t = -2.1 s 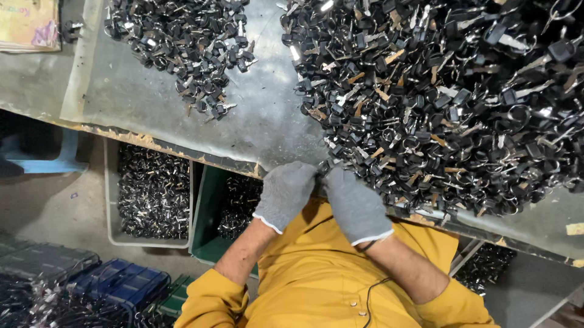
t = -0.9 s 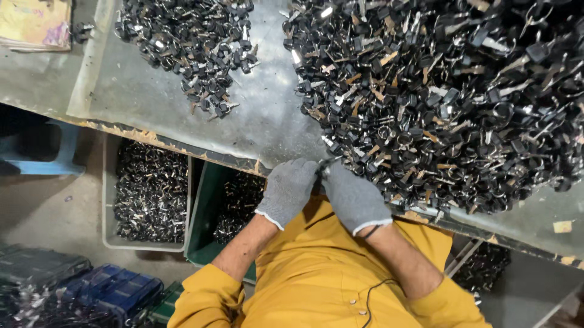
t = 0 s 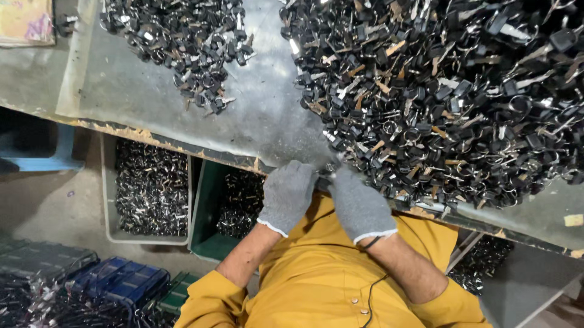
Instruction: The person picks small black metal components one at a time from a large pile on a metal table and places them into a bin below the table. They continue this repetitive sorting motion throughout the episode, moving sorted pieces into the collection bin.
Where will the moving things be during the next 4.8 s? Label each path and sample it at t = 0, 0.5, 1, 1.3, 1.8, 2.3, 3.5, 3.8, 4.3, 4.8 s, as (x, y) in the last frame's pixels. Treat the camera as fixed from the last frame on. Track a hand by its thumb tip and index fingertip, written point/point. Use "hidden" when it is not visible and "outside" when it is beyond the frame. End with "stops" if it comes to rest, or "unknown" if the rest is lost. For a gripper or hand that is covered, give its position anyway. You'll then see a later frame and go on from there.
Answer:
black-headed keys on a ring: (325, 170) (324, 166) (241, 137) (186, 118) stops
black-headed keys on a ring: hidden hidden hidden (302, 107) (320, 166) (322, 169) (323, 160) (323, 165) (326, 164) (324, 169)
left hand: (313, 174)/(310, 172) (313, 181)/(310, 182) (289, 115)/(276, 104) (302, 110)/(297, 109) (319, 170)/(315, 155) (317, 172)/(313, 170) (311, 174)/(316, 162) (310, 177)/(318, 167) (314, 175)/(314, 159) (315, 183)/(312, 182)
right hand: (332, 186)/(343, 181) (322, 188)/(333, 184) (328, 185)/(339, 174) (328, 187)/(334, 163) (332, 185)/(336, 165) (327, 187)/(336, 173) (330, 182)/(339, 172) (326, 184)/(336, 183) (330, 178)/(347, 170) (330, 188)/(338, 185)

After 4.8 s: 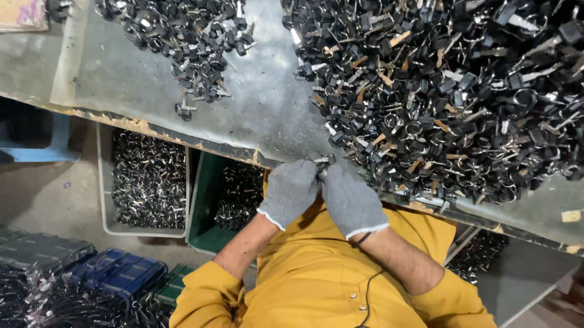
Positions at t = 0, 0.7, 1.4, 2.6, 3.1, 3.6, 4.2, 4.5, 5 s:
black-headed keys on a ring: (323, 162) (309, 162) hidden hidden hidden hidden hidden hidden hidden
black-headed keys on a ring: hidden hidden (338, 155) (318, 152) (318, 156) (316, 163) hidden hidden hidden
small metal hand tool: (333, 166) (327, 172) hidden (323, 157) (327, 165) (324, 168) (336, 163) (320, 162) (324, 163)
left hand: (315, 176)/(312, 176) (300, 157)/(297, 158) (334, 156)/(337, 147) (311, 161)/(311, 158) (311, 165)/(307, 166) (314, 174)/(304, 177) (316, 160)/(312, 150) (307, 165)/(307, 159) (308, 164)/(309, 159)
right hand: (329, 182)/(337, 179) (325, 183)/(331, 155) (334, 177)/(346, 176) (323, 167)/(335, 164) (329, 173)/(339, 167) (318, 180)/(327, 171) (329, 174)/(343, 171) (318, 174)/(331, 166) (331, 173)/(335, 168)

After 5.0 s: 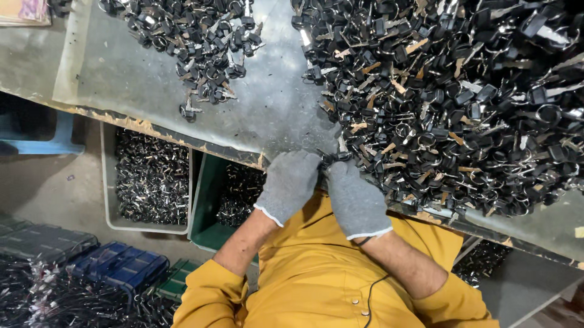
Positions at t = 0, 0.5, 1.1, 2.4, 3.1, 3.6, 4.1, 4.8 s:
black-headed keys on a ring: (327, 159) (328, 158) (333, 152) (325, 166) (288, 115) (273, 36) stops
small metal hand tool: (330, 167) (335, 167) hidden (330, 176) (333, 175) (343, 164) hidden hidden
left hand: (314, 168)/(315, 163) (316, 168)/(318, 160) (314, 169)/(324, 157) (318, 178)/(312, 181) (302, 149)/(298, 143) (338, 164)/(335, 155) (316, 164)/(320, 156) (316, 164)/(319, 155)

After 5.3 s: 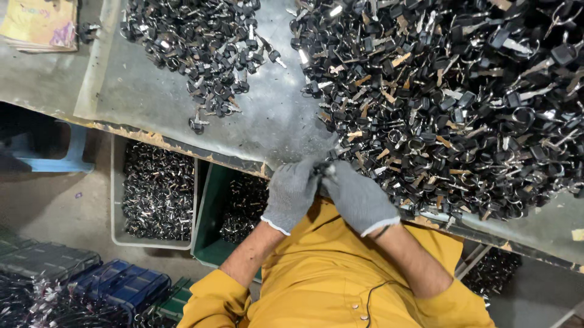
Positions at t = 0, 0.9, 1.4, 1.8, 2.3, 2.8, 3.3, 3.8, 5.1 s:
black-headed keys on a ring: hidden (325, 169) (326, 164) (327, 163) (326, 164) (326, 159) (325, 174) (329, 166) (215, 128)
small metal hand tool: (329, 171) (321, 190) (331, 173) hidden hidden hidden (331, 179) hidden (327, 180)
left hand: (315, 175)/(320, 165) (318, 166)/(321, 146) (317, 176)/(319, 163) (317, 176)/(319, 167) (314, 174)/(317, 163) (310, 176)/(321, 164) (314, 177)/(312, 173) (310, 181)/(321, 168) (330, 114)/(345, 109)
right hand: (325, 182)/(337, 176) (319, 203)/(329, 195) (328, 183)/(338, 179) (337, 185)/(342, 181) (326, 179)/(336, 173) (327, 182)/(336, 178) (331, 192)/(341, 185) (323, 185)/(330, 181) (325, 185)/(333, 160)

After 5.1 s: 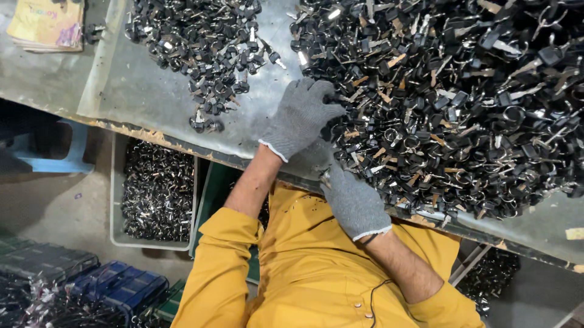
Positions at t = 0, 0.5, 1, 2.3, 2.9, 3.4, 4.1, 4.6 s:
black-headed keys on a ring: (334, 99) (318, 162) (321, 166) (323, 169) hidden hidden hidden hidden
small metal hand tool: (325, 179) (328, 175) hidden (321, 180) (322, 193) (331, 178) hidden hidden
left hand: (328, 114)/(342, 110) (320, 172)/(314, 147) (307, 174)/(312, 164) (313, 182)/(308, 185) (303, 163)/(320, 148) (316, 171)/(315, 159) (315, 175)/(317, 171) (315, 174)/(318, 167)
right hand: (323, 185)/(331, 161) (326, 187)/(338, 180) (325, 179)/(337, 176) (321, 189)/(333, 186) (317, 203)/(330, 192) (329, 187)/(341, 184) (335, 181)/(338, 182) (331, 182)/(343, 181)

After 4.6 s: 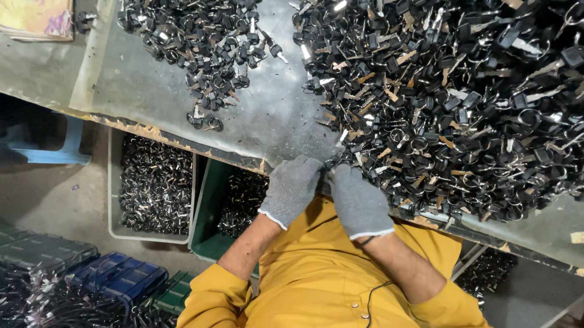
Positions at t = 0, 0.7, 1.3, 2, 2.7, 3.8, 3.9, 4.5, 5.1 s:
small metal hand tool: hidden (325, 173) (324, 181) (328, 182) (332, 184) hidden hidden hidden hidden
left hand: (316, 171)/(319, 165) (313, 173)/(320, 161) (311, 176)/(315, 159) (312, 180)/(324, 168) (327, 154)/(323, 133) (319, 174)/(320, 168) (317, 171)/(320, 160) (314, 174)/(314, 174) (311, 176)/(318, 160)
right hand: (332, 180)/(345, 179) (322, 182)/(333, 178) (331, 189)/(339, 183) (328, 180)/(337, 182) (334, 193)/(345, 178) (337, 179)/(343, 177) (334, 182)/(344, 182) (335, 179)/(346, 177) (331, 184)/(335, 182)

